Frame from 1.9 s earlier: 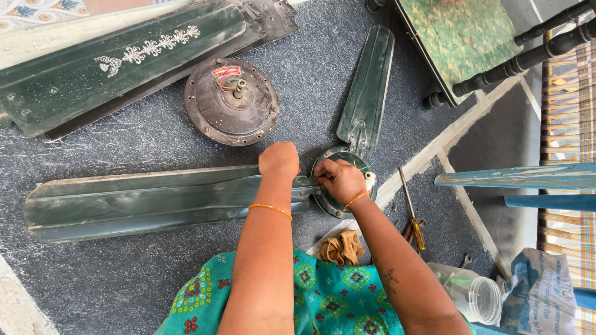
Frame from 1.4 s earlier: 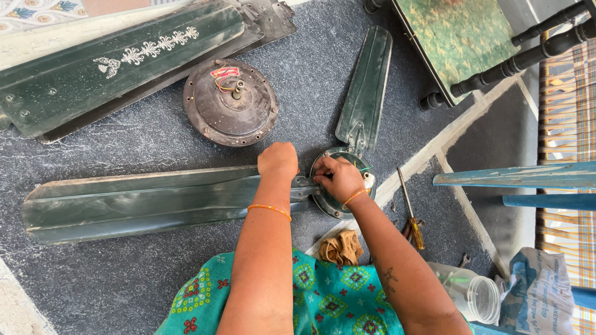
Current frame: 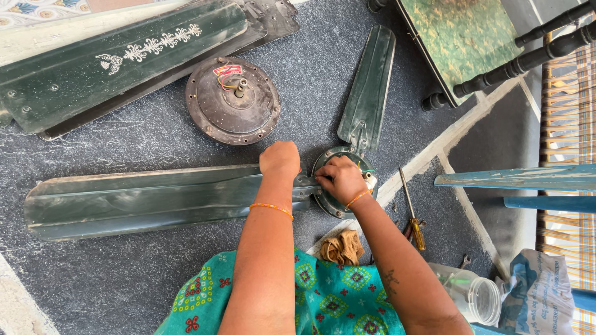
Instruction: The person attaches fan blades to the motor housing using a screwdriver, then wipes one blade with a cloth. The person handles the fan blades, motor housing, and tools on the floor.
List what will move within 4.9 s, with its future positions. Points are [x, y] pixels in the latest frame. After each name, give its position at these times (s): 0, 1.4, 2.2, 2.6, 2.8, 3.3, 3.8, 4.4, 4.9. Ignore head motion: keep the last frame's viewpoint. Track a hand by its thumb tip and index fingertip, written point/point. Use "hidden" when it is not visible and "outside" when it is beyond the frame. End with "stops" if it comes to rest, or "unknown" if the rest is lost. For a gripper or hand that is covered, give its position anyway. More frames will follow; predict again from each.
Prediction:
yellow-handled screwdriver: [413, 216] [413, 216] [413, 216] [413, 219] [413, 221] [410, 215] [464, 217] [429, 222] [392, 189]
green ceiling fan motor with two blades: [341, 182] [340, 183] [340, 181] [343, 181] [347, 183] [359, 188] [372, 211] [355, 186] [350, 186]
left hand: [294, 167]/[290, 162] [294, 168]/[291, 162] [291, 164]/[288, 164] [292, 165]/[283, 158] [295, 170]/[287, 151] [301, 184]/[297, 161] [318, 208]/[313, 184] [314, 216]/[323, 196] [296, 213]/[300, 188]
right hand: [320, 180]/[320, 176] [321, 174]/[317, 168] [326, 183]/[326, 168] [416, 241]/[429, 231] [417, 236]/[430, 229] [399, 233]/[412, 231] [474, 227]/[460, 227] [456, 200]/[450, 190] [400, 171]/[412, 155]

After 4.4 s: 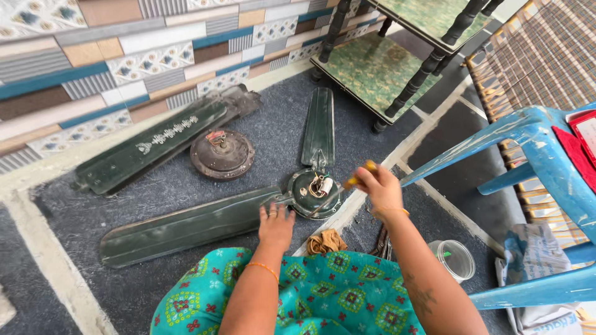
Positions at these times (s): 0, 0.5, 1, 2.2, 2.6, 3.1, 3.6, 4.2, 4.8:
yellow-handled screwdriver: [346, 185] [307, 167] [297, 168] [286, 165] [288, 164] [294, 167] stops
left hand: [290, 223]/[294, 208] [277, 227]/[278, 209] [279, 226]/[279, 212] [278, 225]/[278, 214] [276, 228]/[278, 213] [275, 228]/[277, 213] [275, 230]/[276, 212] [277, 234]/[275, 216] [276, 235]/[276, 219]
right hand: [363, 169]/[362, 167] [316, 160]/[322, 149] [306, 162]/[312, 151] [296, 159]/[294, 145] [295, 156]/[295, 148] [299, 155]/[309, 152] [307, 163]/[298, 156] [295, 158]/[312, 159] [308, 168]/[306, 164]

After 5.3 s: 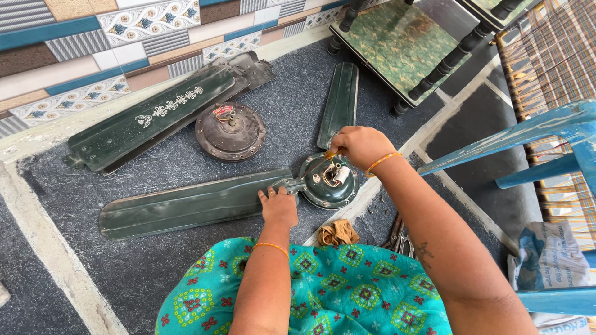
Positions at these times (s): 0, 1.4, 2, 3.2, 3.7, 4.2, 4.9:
right hand: [341, 153]/[335, 152] [334, 151]/[326, 142] [319, 148]/[331, 140] [316, 140]/[328, 133] [323, 138]/[337, 134] [333, 138]/[327, 124] [334, 137]/[337, 130]

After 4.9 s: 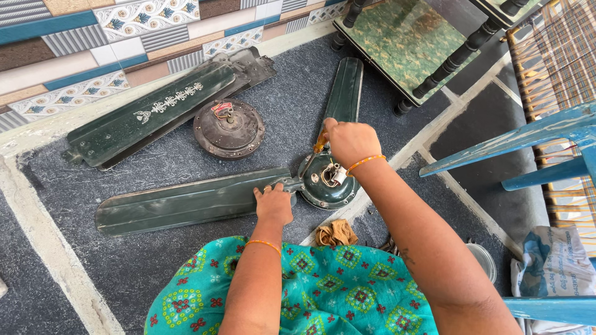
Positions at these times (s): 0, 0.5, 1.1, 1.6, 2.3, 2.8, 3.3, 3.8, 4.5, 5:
yellow-handled screwdriver: [318, 149] [321, 149] [319, 149] [327, 151] [329, 156] [322, 150] [320, 148] [326, 147] stops
right hand: [331, 136]/[334, 128] [331, 145]/[324, 130] [325, 149]/[330, 136] [326, 142]/[343, 133] [333, 155]/[338, 149] [330, 149]/[329, 137] [327, 145]/[325, 136] [331, 141]/[340, 133] [331, 148]/[342, 131] [332, 147]/[334, 137]

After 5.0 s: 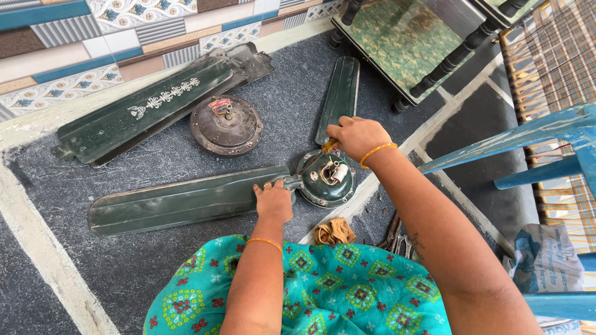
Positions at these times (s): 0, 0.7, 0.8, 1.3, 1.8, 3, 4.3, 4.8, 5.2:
yellow-handled screwdriver: [326, 148] [314, 148] [315, 147] [320, 147] [312, 150] [308, 150] [316, 150] [315, 151] [320, 149]
right hand: [333, 147]/[335, 136] [321, 142]/[321, 135] [322, 140]/[323, 134] [327, 136]/[330, 126] [315, 150]/[317, 139] [303, 143]/[321, 129] [323, 151]/[316, 142] [324, 147]/[322, 144] [323, 149]/[332, 142]

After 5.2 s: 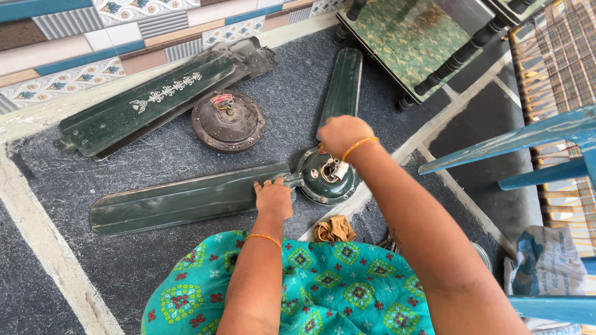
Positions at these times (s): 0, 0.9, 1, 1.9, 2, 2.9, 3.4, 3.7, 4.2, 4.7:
yellow-handled screwdriver: [319, 149] [411, 198] [405, 201] [392, 200] stops
green ceiling fan motor with two blades: [327, 175] [328, 172] [329, 175] [334, 175] [330, 174] [329, 176] [329, 173] [328, 174] [326, 177] [309, 187]
left hand: [283, 210]/[285, 198] [283, 199]/[288, 182] [285, 203]/[288, 181] [293, 194]/[264, 174] [290, 198]/[263, 176] [330, 177]/[322, 157] [341, 161]/[341, 158] [339, 162]/[336, 160] [337, 162]/[335, 166] [319, 171]/[317, 172]
right hand: [322, 150]/[331, 142] [414, 205]/[408, 218] [406, 206]/[408, 218] [344, 190]/[362, 158] [338, 189]/[353, 157] [348, 181]/[356, 164] [344, 188]/[350, 170] [343, 190]/[351, 173] [346, 182]/[352, 178] [327, 194]/[327, 192]

